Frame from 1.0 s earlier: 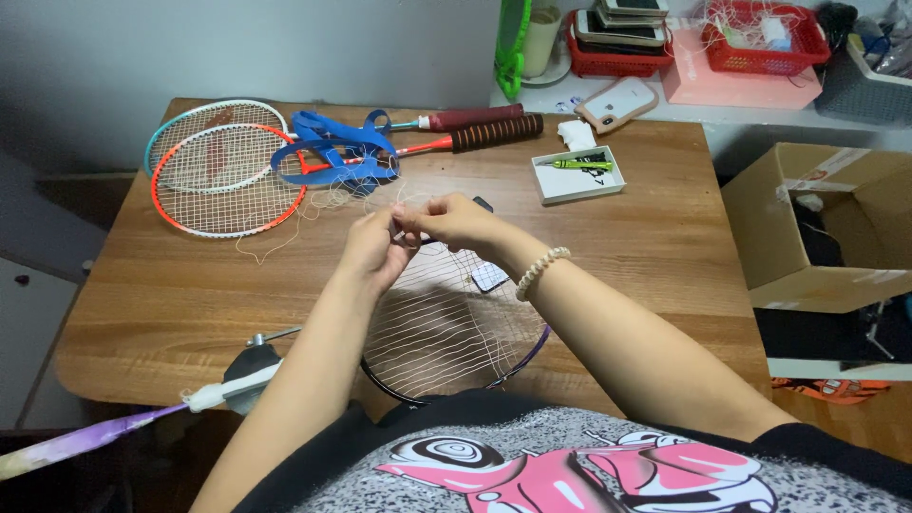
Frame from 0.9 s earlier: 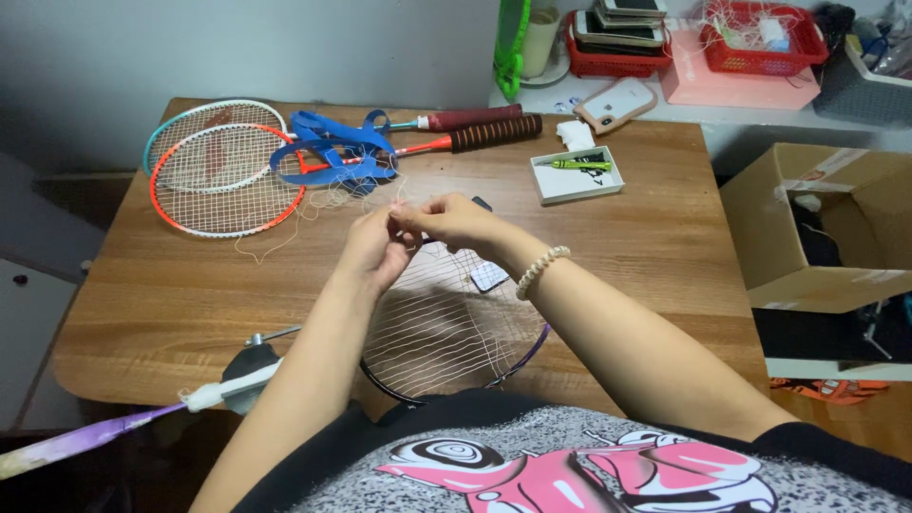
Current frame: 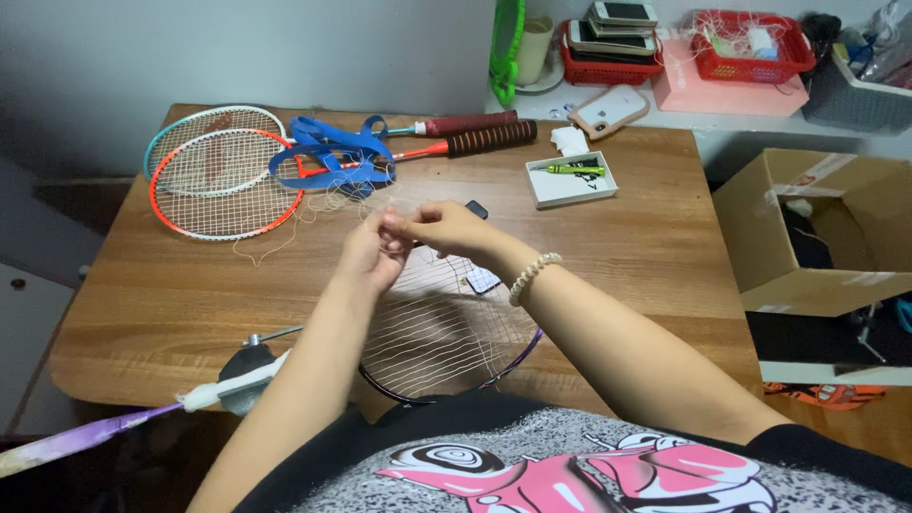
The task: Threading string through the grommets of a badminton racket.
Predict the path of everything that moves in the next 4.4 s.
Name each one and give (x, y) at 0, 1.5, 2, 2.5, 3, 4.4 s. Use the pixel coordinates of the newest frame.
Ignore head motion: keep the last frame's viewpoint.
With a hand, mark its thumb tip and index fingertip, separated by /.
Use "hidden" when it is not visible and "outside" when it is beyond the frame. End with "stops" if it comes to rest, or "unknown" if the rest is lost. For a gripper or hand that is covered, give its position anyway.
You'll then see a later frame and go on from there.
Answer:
thin white racket string: (388, 217) (387, 77) (425, 241) (443, 271) (456, 294) (524, 374)
left hand: (388, 211)/(390, 215) (430, 229)/(443, 215) (392, 230)/(407, 235) (397, 232)/(408, 238) (403, 240)/(412, 244) (527, 421)/(533, 446)
right hand: (391, 225)/(410, 242) (409, 56)/(396, 76) (449, 220)/(452, 207) (495, 290)/(486, 288) (522, 346)/(518, 362) (534, 358)/(527, 362)

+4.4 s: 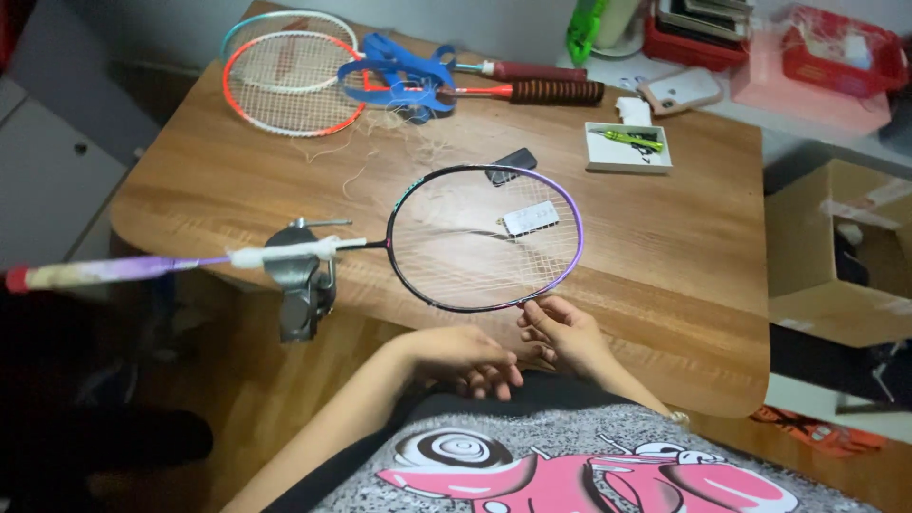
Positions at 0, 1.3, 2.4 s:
thin white racket string: (519, 321) (506, 383) (492, 407)
left hand: (512, 360)/(513, 386) (498, 390)/(501, 386) (490, 435)/(484, 445)
right hand: (533, 306)/(524, 310) (513, 378)/(511, 391) (517, 389)/(503, 405)

